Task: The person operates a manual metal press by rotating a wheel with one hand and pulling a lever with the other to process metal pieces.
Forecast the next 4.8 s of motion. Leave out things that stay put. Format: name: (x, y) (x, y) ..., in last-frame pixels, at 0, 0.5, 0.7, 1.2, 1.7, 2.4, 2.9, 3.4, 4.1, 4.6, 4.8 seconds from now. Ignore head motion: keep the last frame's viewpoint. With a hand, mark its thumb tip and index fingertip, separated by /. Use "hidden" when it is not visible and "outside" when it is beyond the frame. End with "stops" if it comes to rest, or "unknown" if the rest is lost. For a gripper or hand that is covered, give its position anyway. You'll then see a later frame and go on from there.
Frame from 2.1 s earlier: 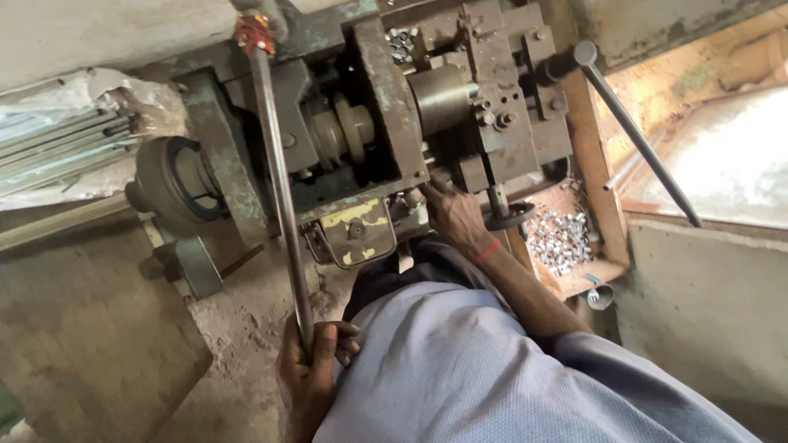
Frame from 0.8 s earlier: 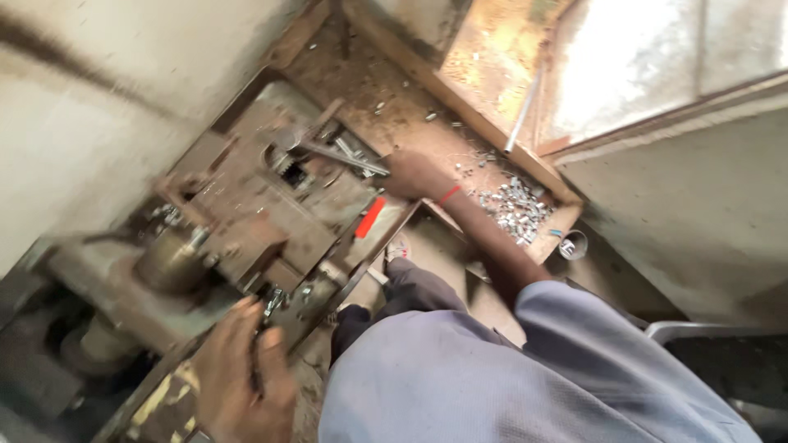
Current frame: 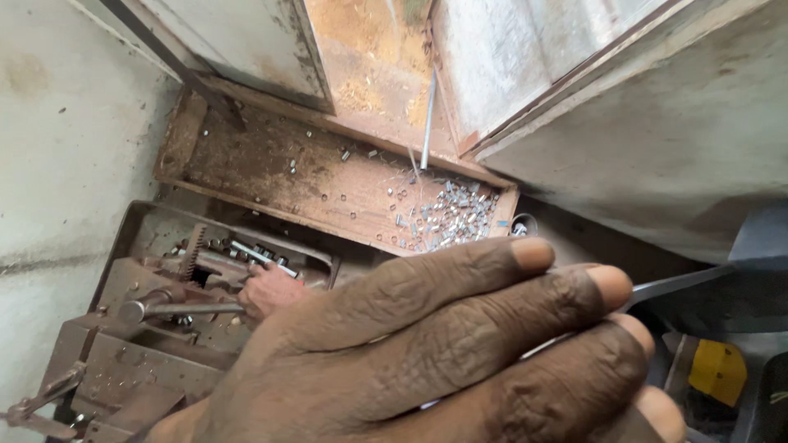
long steel lever with red cloth: hidden hidden hidden (238, 180) (238, 180) (230, 217) (175, 215) (188, 260) (210, 281) (204, 272) (202, 268)
dark metal lever with round hub: (234, 308) (300, 254) (333, 231) (566, 142) (597, 124) (619, 108) stops
black metal handwheel: (498, 220) (498, 220) (498, 220) (498, 220) (498, 220) (498, 220) (487, 231) (498, 229) (515, 202) (510, 196) (510, 194)
left hand: (430, 371)/(454, 300) (488, 381)/(513, 303) (571, 406)/(603, 328) (595, 376)/(631, 334) (301, 321)/(269, 306) (264, 360)/(177, 367) (104, 403)/(77, 392) (138, 433)/(111, 425) (185, 403)/(136, 425) (197, 390)/(150, 410) (197, 389)/(153, 408)
right hand: (299, 264)/(314, 246) (305, 271)/(324, 255) (329, 244)/(347, 233) (548, 145)/(569, 152) (579, 121)/(595, 131) (502, 230)/(522, 202) (472, 237)/(472, 232) (447, 251)/(448, 247) (469, 248)/(473, 253) (468, 247)/(466, 250) (523, 234)/(520, 234)

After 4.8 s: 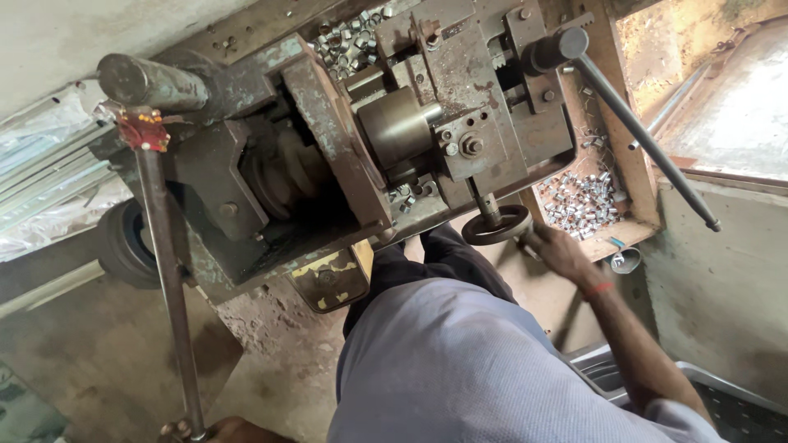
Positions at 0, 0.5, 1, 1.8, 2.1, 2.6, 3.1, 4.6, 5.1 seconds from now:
long steel lever with red cloth: (171, 285) (165, 266) (164, 240) (159, 216) (161, 227) (155, 205) (150, 200) stops
black metal handwheel: (496, 225) (493, 209) (492, 179) (486, 169) (481, 197) (467, 208) (472, 209) (471, 197) (468, 206)
left hand: (175, 396)/(133, 413) (173, 391)/(130, 408) (166, 388)/(127, 401) (144, 383)/(110, 385) (139, 382)/(105, 385) (132, 377)/(95, 381) (126, 367)/(91, 371) (113, 360)/(77, 366) (109, 359)/(69, 366)
right hand: (523, 235)/(522, 233) (499, 227)/(490, 249) (544, 205)/(514, 227) (508, 213)/(501, 232) (489, 230)/(489, 225) (486, 247)/(490, 230) (442, 254)/(443, 252) (505, 238)/(488, 261) (473, 261)/(468, 274)

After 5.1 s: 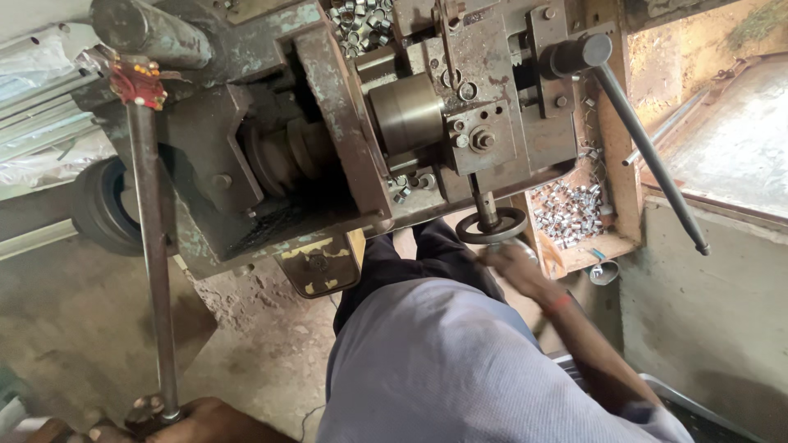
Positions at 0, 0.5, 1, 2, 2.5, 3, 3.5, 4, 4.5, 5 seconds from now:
left hand: (141, 411)/(104, 428) (129, 411)/(92, 429) (125, 411)/(86, 431) (127, 408)/(89, 429) (136, 403)/(99, 425) (111, 430)/(92, 421) (121, 416)/(91, 420) (123, 413)/(92, 420) (119, 413)/(88, 422) (145, 408)/(115, 419)
right hand: (488, 250)/(482, 262) (462, 249)/(462, 249) (491, 239)/(487, 260) (469, 244)/(471, 244) (467, 242)/(464, 241) (509, 242)/(501, 243) (525, 221)/(502, 247) (545, 212)/(521, 246) (500, 231)/(498, 232) (489, 226)/(483, 223)

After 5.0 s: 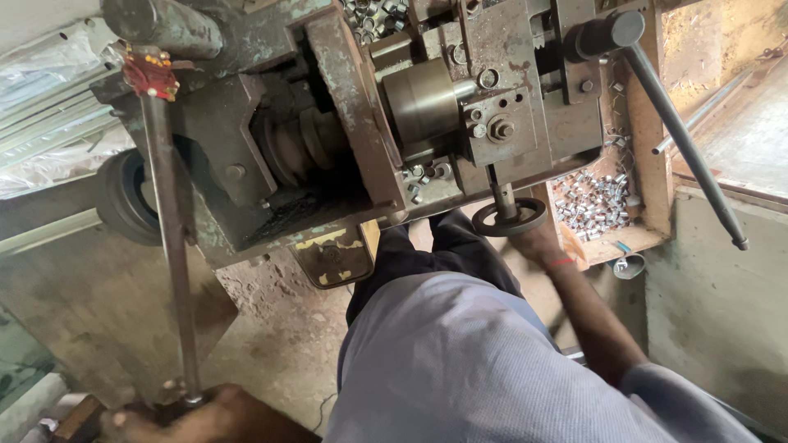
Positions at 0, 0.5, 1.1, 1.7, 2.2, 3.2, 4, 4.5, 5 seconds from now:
left hand: (161, 403)/(132, 413) (138, 399)/(113, 411) (139, 399)/(114, 412) (139, 401)/(115, 414) (143, 398)/(120, 413) (136, 394)/(109, 414) (151, 372)/(118, 410) (172, 385)/(127, 416) (144, 390)/(117, 406)
right hand: (504, 222)/(498, 218) (486, 240)/(484, 231) (558, 210)/(534, 244) (480, 229)/(483, 229) (503, 230)/(495, 220) (548, 213)/(517, 225) (472, 234)/(477, 233) (492, 225)/(491, 220) (518, 226)/(518, 222)

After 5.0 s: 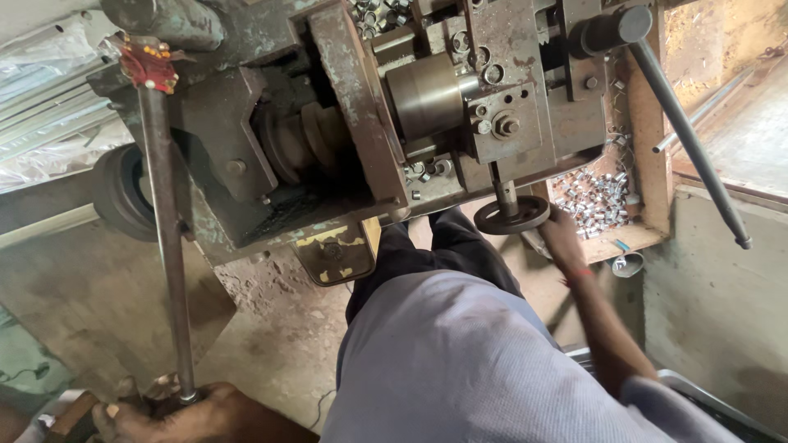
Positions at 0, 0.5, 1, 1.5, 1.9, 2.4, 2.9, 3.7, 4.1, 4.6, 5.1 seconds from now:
left hand: (144, 382)/(117, 398) (157, 374)/(120, 397) (151, 377)/(122, 397) (150, 376)/(109, 402) (156, 376)/(118, 413) (144, 381)/(108, 407) (144, 378)/(113, 409) (148, 381)/(114, 406) (171, 388)/(133, 410) (143, 371)/(112, 408) (152, 382)/(116, 406)
right hand: (520, 222)/(520, 219) (558, 211)/(525, 240) (557, 206)/(533, 237) (527, 240)/(519, 245) (496, 226)/(495, 223) (476, 239)/(479, 237) (561, 209)/(531, 241) (530, 217)/(523, 214) (512, 220)/(504, 214) (510, 218)/(511, 212) (554, 212)/(521, 233)

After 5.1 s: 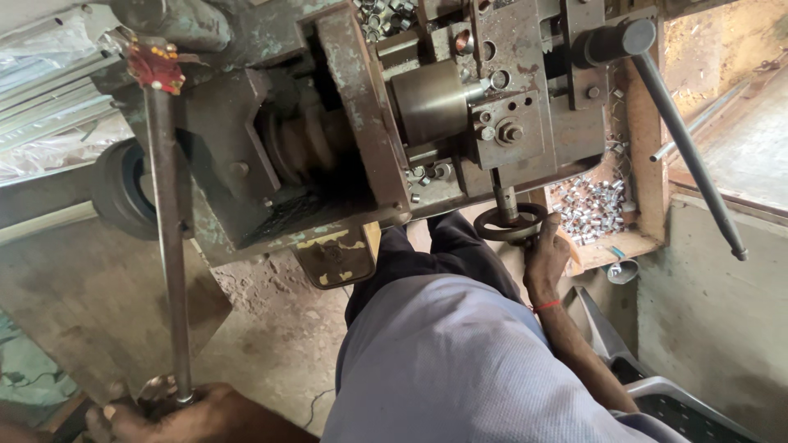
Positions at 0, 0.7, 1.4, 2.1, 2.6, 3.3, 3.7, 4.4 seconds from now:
left hand: (153, 380)/(117, 405) (144, 378)/(115, 400) (155, 380)/(114, 403) (153, 373)/(126, 396) (160, 375)/(125, 396) (151, 390)/(120, 408) (167, 373)/(129, 408) (147, 388)/(115, 406)
right hand: (557, 216)/(523, 237) (474, 235)/(479, 238) (504, 223)/(503, 217) (531, 228)/(514, 247) (562, 211)/(534, 242) (527, 228)/(524, 230) (500, 227)/(498, 223) (504, 237)/(494, 247)

